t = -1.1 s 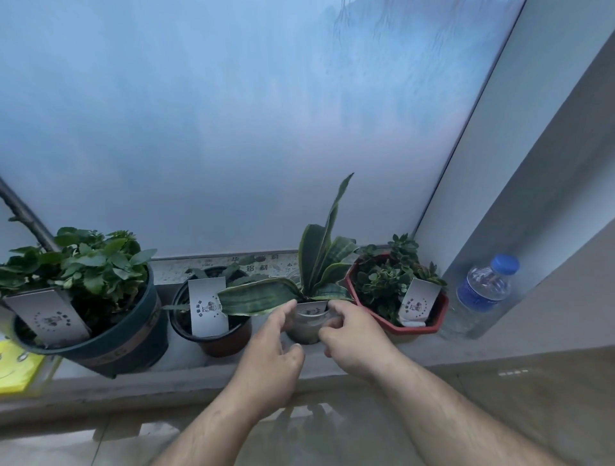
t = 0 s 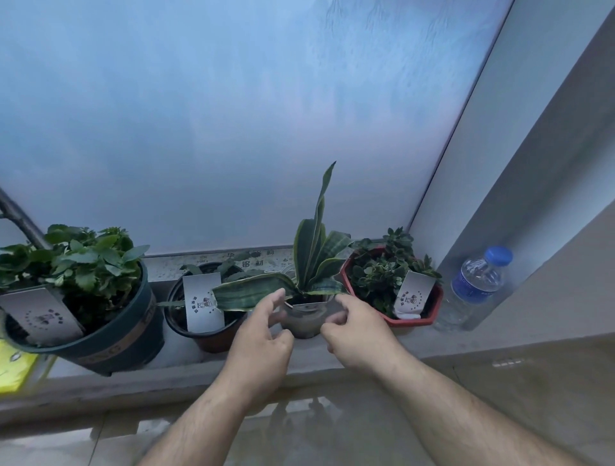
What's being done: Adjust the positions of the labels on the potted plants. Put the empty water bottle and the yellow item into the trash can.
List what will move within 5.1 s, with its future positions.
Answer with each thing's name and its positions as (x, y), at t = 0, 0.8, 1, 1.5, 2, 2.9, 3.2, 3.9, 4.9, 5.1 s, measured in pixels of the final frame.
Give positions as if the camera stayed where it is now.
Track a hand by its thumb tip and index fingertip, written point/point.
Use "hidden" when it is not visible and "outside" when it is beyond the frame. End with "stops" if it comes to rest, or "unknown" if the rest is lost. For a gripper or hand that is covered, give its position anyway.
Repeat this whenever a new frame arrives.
snake plant in gray pot: (305, 296) (315, 284) stops
clear water bottle with blue cap: (472, 285) (472, 285) (472, 285) (472, 285) (472, 285) (472, 285) (464, 283) (250, 364) outside outside
left hand: (281, 330)/(284, 285) (401, 312)/(418, 281) (403, 314)/(416, 277) (395, 318)/(399, 282) (395, 321)/(418, 288) (387, 313)/(401, 285) (373, 310)/(383, 284) (127, 332)/(145, 305) outside unknown
right hand: (326, 328)/(328, 306) (436, 301)/(425, 296) (433, 305)/(415, 299) (430, 306)/(413, 305) (426, 302)/(408, 296) (490, 244)/(488, 232) (482, 255)/(479, 241) (213, 332)/(224, 312) outside outside

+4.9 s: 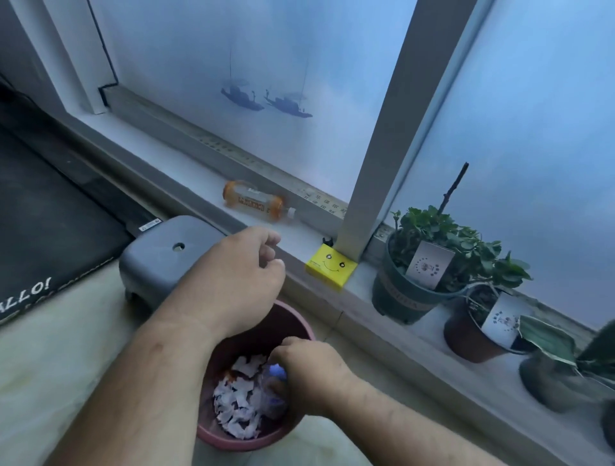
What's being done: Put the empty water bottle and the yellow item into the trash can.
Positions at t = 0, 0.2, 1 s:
left hand: (281, 256)/(285, 234) (276, 240)/(283, 217) (276, 277)/(276, 259)
right hand: (273, 374)/(276, 362) (307, 297)/(314, 292) (345, 273)/(344, 268)

